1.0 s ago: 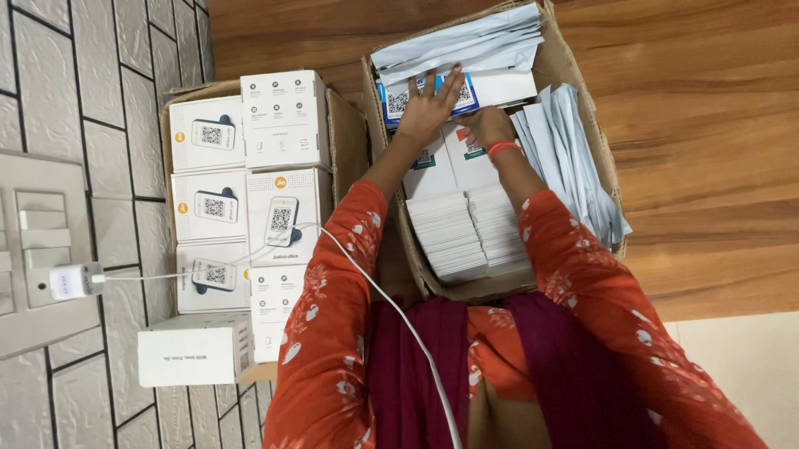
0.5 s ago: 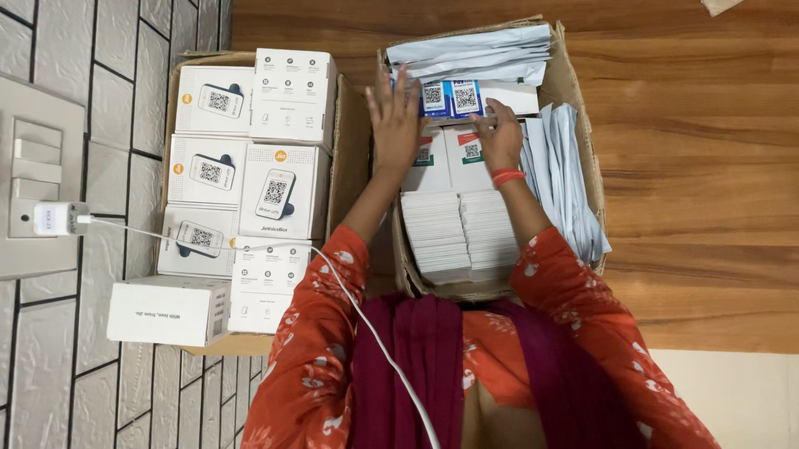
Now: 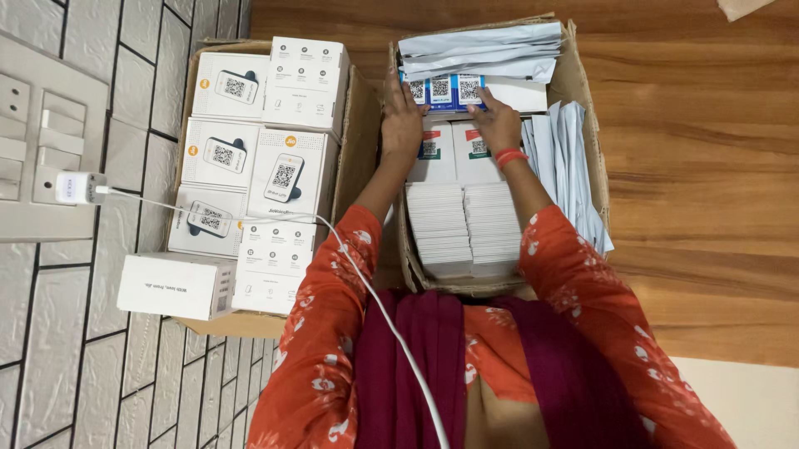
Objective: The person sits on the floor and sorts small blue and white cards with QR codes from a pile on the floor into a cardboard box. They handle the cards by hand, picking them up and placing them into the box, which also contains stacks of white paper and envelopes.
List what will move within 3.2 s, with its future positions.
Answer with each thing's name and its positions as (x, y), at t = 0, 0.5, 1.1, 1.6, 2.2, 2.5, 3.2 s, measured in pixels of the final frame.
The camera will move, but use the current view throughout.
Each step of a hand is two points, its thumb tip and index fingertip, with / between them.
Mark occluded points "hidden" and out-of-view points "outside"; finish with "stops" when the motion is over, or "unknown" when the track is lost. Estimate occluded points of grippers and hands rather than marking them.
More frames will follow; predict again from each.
cardboard box of cards and envelopes: (494, 156) (494, 156) (494, 156) (491, 162) (457, 158) (457, 156) (452, 165)
blue and white QR code card: (413, 92) (413, 112) (401, 84) (396, 109) stops
left hand: (426, 106)/(399, 83) (416, 197)/(399, 172) (428, 114)/(412, 82) (407, 242)/(391, 216) (356, 230)/(353, 203) (373, 260)/(363, 239) (376, 260)/(350, 243)
right hand: (469, 110)/(479, 91) (631, 178)/(632, 160) (601, 238)/(615, 191) (580, 209)/(579, 200) (524, 231)/(522, 211) (534, 231)/(529, 218) (540, 226)/(549, 189)

